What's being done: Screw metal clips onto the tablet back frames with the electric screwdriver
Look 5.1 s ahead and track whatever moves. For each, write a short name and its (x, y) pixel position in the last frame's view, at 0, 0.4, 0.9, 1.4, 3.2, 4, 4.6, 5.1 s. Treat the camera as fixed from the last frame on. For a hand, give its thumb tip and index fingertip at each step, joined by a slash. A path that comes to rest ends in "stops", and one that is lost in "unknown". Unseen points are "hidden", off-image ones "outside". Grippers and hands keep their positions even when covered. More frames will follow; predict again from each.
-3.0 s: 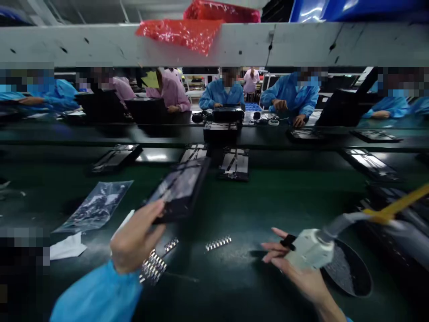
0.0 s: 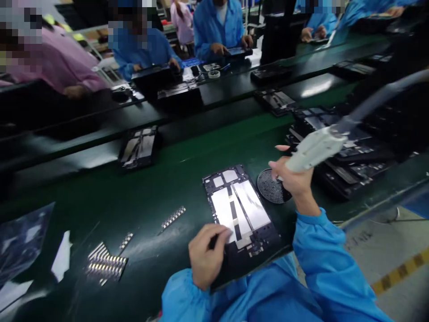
white electric screwdriver: (315, 149) (265, 170) (213, 174) (209, 174) (282, 158) (228, 163) (219, 168) (214, 176)
left hand: (225, 230)/(227, 231) (211, 206)/(211, 207) (209, 205)/(211, 205) (211, 204)/(208, 203) (197, 231)/(197, 228) (192, 233)/(197, 227) (227, 254)/(241, 245) (254, 252)/(259, 242)
right hand: (268, 163)/(275, 152) (218, 192)/(221, 172) (188, 196)/(189, 182) (186, 198)/(187, 184) (258, 167)/(263, 161) (200, 183)/(203, 170) (194, 188)/(198, 175) (191, 190)/(196, 181)

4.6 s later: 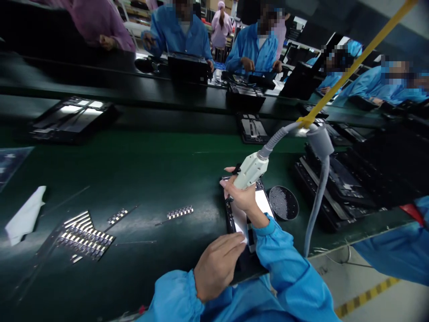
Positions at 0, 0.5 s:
white electric screwdriver: (250, 171) (243, 177)
black tablet back frame: (248, 222) (249, 213)
left hand: (236, 255)/(251, 248) (254, 260)/(259, 251)

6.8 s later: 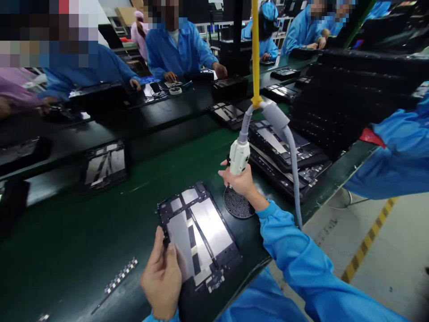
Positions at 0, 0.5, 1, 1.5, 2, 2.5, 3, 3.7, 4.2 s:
white electric screwdriver: (239, 158) (237, 159) (213, 180) (158, 199) (157, 201) (155, 213) (227, 168) (238, 158) (201, 169)
black tablet back frame: (199, 237) (203, 235) (198, 240) (194, 247) (191, 247) (188, 246) (196, 240) (200, 237) (188, 252)
left hand: (169, 242)/(158, 232) (183, 255)/(183, 247) (170, 241)/(172, 242) (175, 231)/(170, 230) (173, 233)/(169, 232) (167, 232)/(165, 236) (176, 232)/(166, 232) (174, 229)/(165, 232) (231, 298)/(222, 259)
right hand: (219, 171)/(223, 166) (218, 173)/(220, 167) (170, 215)/(177, 189) (128, 234)/(132, 215) (132, 235)/(136, 226) (125, 248)/(136, 236) (186, 195)/(192, 185) (217, 172)/(223, 167) (162, 199)/(170, 186)

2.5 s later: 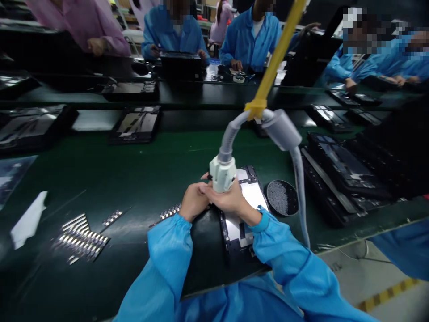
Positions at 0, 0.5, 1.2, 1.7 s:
white electric screwdriver: (223, 174) (305, 162) (298, 160) (289, 153)
left hand: (216, 194)/(211, 197) (224, 197)/(211, 194) (224, 195)/(209, 194) (255, 270)/(255, 237)
right hand: (199, 189)/(203, 185) (260, 170)/(263, 164) (274, 164)/(278, 162) (247, 164)/(252, 157)

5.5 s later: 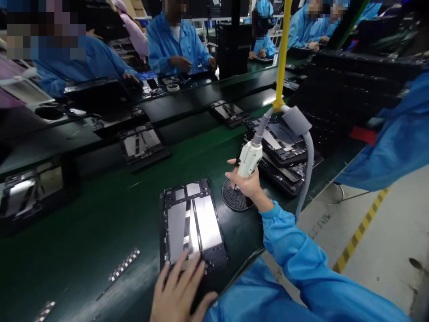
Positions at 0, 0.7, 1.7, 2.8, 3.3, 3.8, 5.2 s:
white electric screwdriver: (249, 160) (240, 167) (212, 186) (154, 194) (155, 195) (154, 202) (234, 167)
strip of metal clips: (124, 265) (124, 265) (136, 264) (161, 237) (157, 240) (131, 267) (138, 271)
left hand: (208, 290)/(203, 257) (213, 274)/(203, 249) (123, 275)/(122, 279) (172, 222)/(170, 224) (169, 221)/(167, 227) (139, 245)/(142, 248) (124, 284)/(125, 284)
right hand: (225, 173)/(229, 170) (220, 180)/(224, 171) (172, 214)/(175, 189) (123, 227)/(129, 202) (127, 228)/(133, 207) (128, 230)/(134, 220) (213, 180)/(218, 175)

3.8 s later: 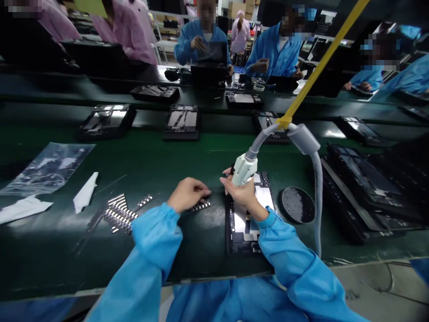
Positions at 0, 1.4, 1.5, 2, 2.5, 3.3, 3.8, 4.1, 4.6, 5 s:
white electric screwdriver: (243, 170) (314, 178) (313, 179) (325, 179) (247, 158) (241, 163) (246, 164) (244, 166) (249, 164) (244, 167)
left hand: (210, 194)/(209, 197) (190, 213)/(185, 214) (190, 212)/(186, 213) (197, 214)/(194, 214) (223, 207)/(229, 196) (221, 212)/(230, 203) (226, 224)/(238, 219) (221, 216)/(232, 210) (255, 172)/(252, 148) (253, 171)/(252, 154)
right hand: (219, 179)/(223, 174) (289, 179)/(294, 177) (288, 180)/(293, 177) (292, 178)/(299, 172) (223, 168)/(225, 161) (219, 173)/(222, 170) (222, 175)/(224, 168) (222, 176)/(224, 169) unknown

